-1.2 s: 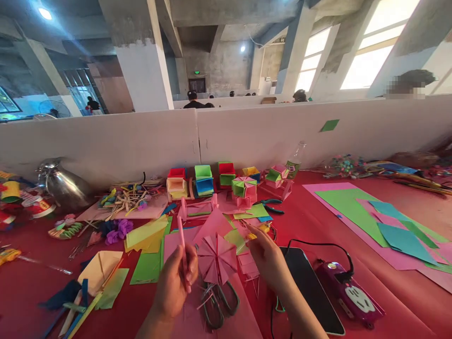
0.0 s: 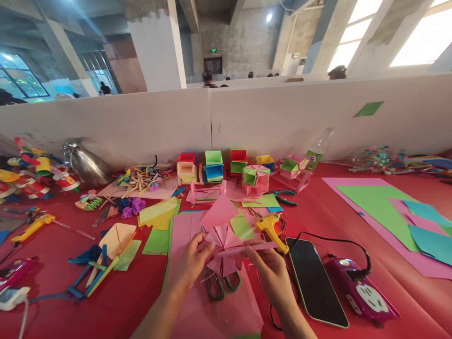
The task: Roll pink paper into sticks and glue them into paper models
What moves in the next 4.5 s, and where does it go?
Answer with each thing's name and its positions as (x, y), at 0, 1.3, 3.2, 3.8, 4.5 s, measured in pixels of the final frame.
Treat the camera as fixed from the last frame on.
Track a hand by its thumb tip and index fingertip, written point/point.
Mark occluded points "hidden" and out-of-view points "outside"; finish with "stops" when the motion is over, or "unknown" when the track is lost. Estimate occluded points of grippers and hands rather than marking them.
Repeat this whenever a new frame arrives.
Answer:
rolled pink paper stick: (246, 249) (257, 284) hidden (268, 254) (254, 263)
pink paper wheel: (222, 249) (214, 248) (234, 257) (233, 263) (214, 261)
left hand: (214, 241)/(214, 236) (199, 235)/(201, 233) (211, 258)/(215, 248) (213, 267)/(213, 263) (204, 262)/(207, 250)
right hand: (249, 246)/(246, 246) (249, 277)/(240, 273) unknown

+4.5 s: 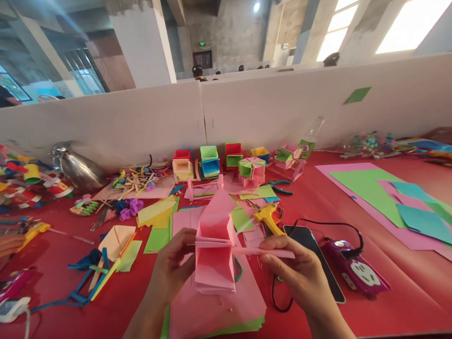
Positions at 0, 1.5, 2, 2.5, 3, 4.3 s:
rolled pink paper stick: (254, 251) (256, 254) (257, 261) (255, 259) hidden (255, 238)
pink paper wheel: (215, 252) (220, 260) (223, 269) (226, 266) (237, 259) (234, 256)
left hand: (206, 255)/(208, 243) (208, 258)/(200, 257) (214, 267)/(201, 261) unknown
right hand: (262, 254)/(263, 252) (249, 258)/(249, 256) (250, 266)/(255, 261) (254, 267)/(251, 250) (258, 257)/(249, 252) (264, 235)/(251, 222)

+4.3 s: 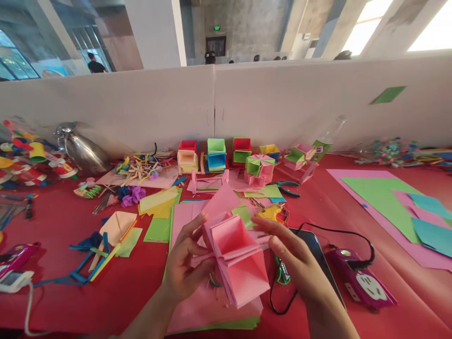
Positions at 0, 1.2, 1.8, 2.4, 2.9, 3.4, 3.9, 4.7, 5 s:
rolled pink paper stick: (261, 241) (251, 245) (234, 238) (238, 237) (237, 232) (240, 233) (243, 230) (255, 205) (254, 205)
pink paper wheel: (237, 257) (224, 252) (280, 223) (291, 225) (294, 216) (302, 221) (294, 226) (305, 221) (301, 222)
small pink paper sheet: (222, 202) (222, 202) (222, 202) (225, 203) (228, 197) (147, 224) (156, 224) stops
green-handled scissors: (214, 279) (214, 279) (214, 279) (214, 279) (214, 279) (214, 279) (227, 250) (251, 219) (251, 219)
left hand: (211, 258)/(206, 259) (209, 246)/(210, 246) (199, 199)/(198, 198) (215, 202)/(211, 199) (230, 210)/(230, 196) (186, 228)/(198, 212) (231, 294)/(236, 241) unknown
right hand: (271, 239)/(257, 223) (251, 251)/(247, 236) (294, 230)/(294, 219) (302, 236)/(303, 220) (303, 226)/(305, 214) (313, 228)/(311, 214) (308, 232)/(306, 220) (315, 228)/(314, 217) (308, 237)/(313, 218)

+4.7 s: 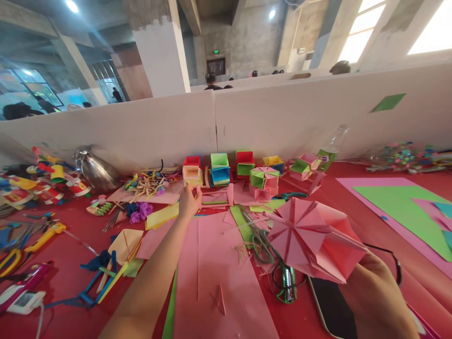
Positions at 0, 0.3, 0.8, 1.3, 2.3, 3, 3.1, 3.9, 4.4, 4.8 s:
rolled pink paper stick: (260, 221) (258, 221) (253, 226) (204, 247) (216, 255) (211, 257) (210, 257) (206, 258) (205, 258) (209, 258)
pink paper wheel: (313, 238) (308, 239) (317, 253) (232, 256) (230, 263) (231, 267) (228, 268) (225, 264) (224, 265) (230, 267)
pink paper stick stand: (217, 197) (217, 196) (219, 240) (204, 275) (206, 274) (207, 275) (206, 275) (204, 279) (202, 278) (205, 279)
right hand: (324, 246)/(321, 233) (317, 256)/(321, 234) (322, 269)/(321, 242) (251, 255)/(248, 249) (248, 259)/(244, 250) (252, 266)/(248, 244) (251, 265)/(247, 249) (256, 260)/(253, 258) (255, 260)/(250, 251) (256, 255)/(251, 252)

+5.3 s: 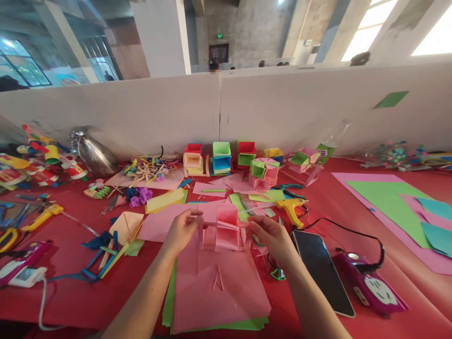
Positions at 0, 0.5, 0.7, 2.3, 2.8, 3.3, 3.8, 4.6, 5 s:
rolled pink paper stick: (211, 224) (211, 223) (211, 223) (200, 219) (198, 221) (202, 223) (202, 221) (200, 225) (199, 227)
pink paper wheel: (227, 228) (227, 226) (227, 227) (216, 224) (213, 226) (220, 230) (217, 230) (218, 234) (216, 234)
pink paper stick stand: (210, 241) (209, 240) (209, 239) (232, 238) (230, 238) (234, 238) (233, 236) stops
yellow hot glue gun: (291, 210) (291, 210) (291, 210) (312, 196) (389, 204) (303, 226) (283, 242) (277, 236) (276, 236)
left hand: (203, 216)/(204, 214) (203, 216)/(203, 214) (201, 215)/(202, 214) (196, 214)/(200, 214) (193, 216)/(197, 215) (193, 218)/(198, 217) (193, 217)/(198, 217) (191, 219)/(197, 216) (193, 223)/(196, 213)
right hand: (250, 221)/(248, 221) (250, 220)/(247, 222) (251, 221)/(247, 222) (308, 207)/(312, 198) (367, 208)/(371, 203) (293, 237)/(301, 250) (280, 252)/(282, 261) (274, 245)/(279, 258) (272, 246)/(279, 259)

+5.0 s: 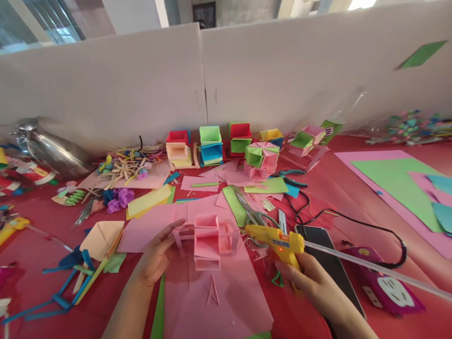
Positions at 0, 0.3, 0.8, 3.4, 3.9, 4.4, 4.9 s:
pink paper wheel: (208, 241) (207, 242) (207, 242) (214, 229) stops
pink paper stick stand: (226, 241) (228, 241) (229, 239) (181, 243) (180, 242) (180, 242) (186, 246)
yellow hot glue gun: (278, 243) (281, 246) (282, 252) (210, 262) (211, 260) (245, 246) (288, 228)
left hand: (178, 232)/(183, 218) (181, 234)/(183, 219) (187, 237)/(185, 224) (184, 232)/(188, 222) stops
right hand: (275, 257)/(283, 270) (279, 260)/(277, 262) (284, 266)/(274, 267) (215, 273)/(206, 271) (215, 269)/(209, 271) unknown

